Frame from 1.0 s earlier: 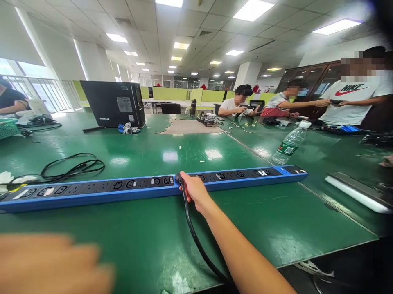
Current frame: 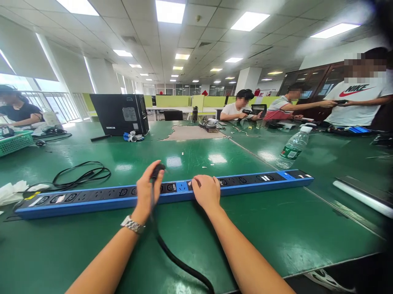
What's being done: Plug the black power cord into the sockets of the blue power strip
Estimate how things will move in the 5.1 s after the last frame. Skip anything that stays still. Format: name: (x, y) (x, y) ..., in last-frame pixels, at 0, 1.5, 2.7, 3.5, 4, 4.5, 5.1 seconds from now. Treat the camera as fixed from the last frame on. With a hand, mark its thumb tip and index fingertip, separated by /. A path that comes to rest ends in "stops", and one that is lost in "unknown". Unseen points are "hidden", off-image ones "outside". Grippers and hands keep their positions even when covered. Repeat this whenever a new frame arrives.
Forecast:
black power cord with plug: (157, 171) (144, 188) (183, 185) (198, 172) (216, 177) (215, 177) (215, 181)
left hand: (162, 172)/(159, 163) (149, 190)/(149, 179) (180, 190)/(179, 176) (182, 195)/(177, 180) stops
right hand: (195, 179)/(192, 181) (193, 182)/(192, 180) (192, 184)/(190, 181) (194, 173)/(196, 167) (216, 176)/(212, 173) (214, 177)/(211, 172) (214, 184)/(212, 177)

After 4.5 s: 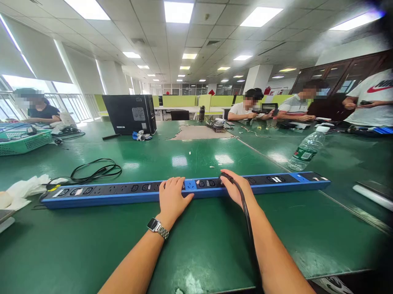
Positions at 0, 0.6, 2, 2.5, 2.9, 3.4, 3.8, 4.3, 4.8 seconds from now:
black power cord with plug: (223, 176) (223, 180) (194, 180) (191, 183) (191, 184) (183, 170) (148, 180) (156, 188) (154, 188)
left hand: (190, 193)/(187, 179) (188, 193)/(185, 179) (173, 195)/(168, 181) (173, 195)/(168, 181) (187, 191)/(186, 175) (187, 171)/(187, 165) (152, 179)/(151, 172) (158, 188)/(162, 179) (158, 189)/(158, 179)
right hand: (223, 177)/(220, 171) (223, 183)/(221, 176) (191, 182)/(190, 178) (189, 185)/(186, 181) (195, 191)/(192, 175) (202, 188)/(198, 178) (202, 188)/(197, 182) stops

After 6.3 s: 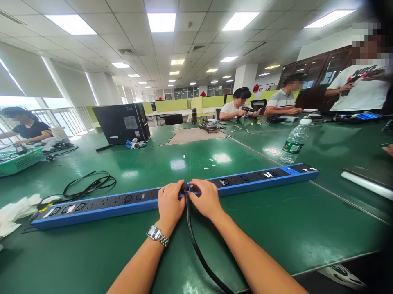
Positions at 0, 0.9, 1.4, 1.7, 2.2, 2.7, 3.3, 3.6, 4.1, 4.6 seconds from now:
black power cord with plug: (185, 188) (222, 176) (217, 178) (217, 178) (217, 182) (202, 177) (187, 186) (185, 188) stops
right hand: (192, 192)/(189, 186) (221, 175)/(219, 176) (217, 178)/(214, 179) (217, 178)/(214, 180) (215, 183)/(215, 180) (198, 178)/(199, 177) (182, 184)/(187, 189) (181, 187)/(185, 186) (189, 193)/(186, 186) (196, 191)/(191, 187)

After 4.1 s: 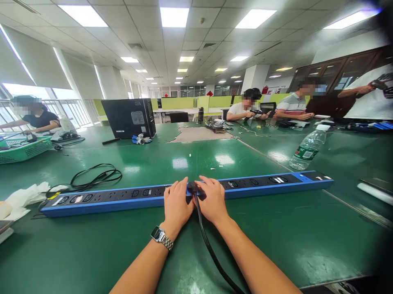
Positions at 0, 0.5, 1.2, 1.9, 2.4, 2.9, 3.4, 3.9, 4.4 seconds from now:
black power cord with plug: (192, 188) (194, 188) (191, 184) (153, 186) (158, 192) (157, 191) (158, 177) (188, 183) (194, 188)
left hand: (190, 195)/(189, 179) (189, 190)/(194, 182) (188, 185)/(191, 177) (153, 188)/(152, 181) (159, 194)/(161, 185) (160, 194)/(156, 180) (162, 182)/(158, 173) (191, 185)/(189, 178) (191, 189)/(194, 182)
right hand: (197, 192)/(195, 184) (205, 191)/(200, 186) stops

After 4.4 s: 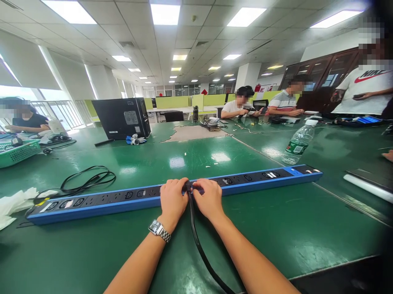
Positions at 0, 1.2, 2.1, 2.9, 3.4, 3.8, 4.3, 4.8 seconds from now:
black power cord with plug: (188, 187) (187, 186) (189, 182) (224, 178) (222, 178) (223, 179) (221, 180) (220, 181)
left hand: (186, 189)/(188, 181) (181, 196)/(182, 183) (184, 195)/(184, 179) (187, 197)/(184, 179) stops
right hand: (196, 189)/(192, 187) (187, 187)/(189, 184) (187, 183)/(190, 181) (222, 177)/(221, 178) (219, 178)/(220, 181) (217, 177)/(221, 180) stops

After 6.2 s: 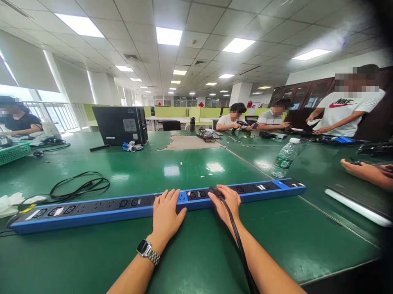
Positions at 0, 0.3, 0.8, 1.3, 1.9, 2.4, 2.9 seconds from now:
black power cord with plug: (215, 191) (215, 191) (213, 191) (183, 193) stops
right hand: (211, 191)/(214, 191) (213, 189)/(214, 188) (209, 189)/(210, 191) (181, 192)/(185, 195) (181, 193)/(185, 197) (182, 197)/(183, 192) (184, 198)/(183, 194)

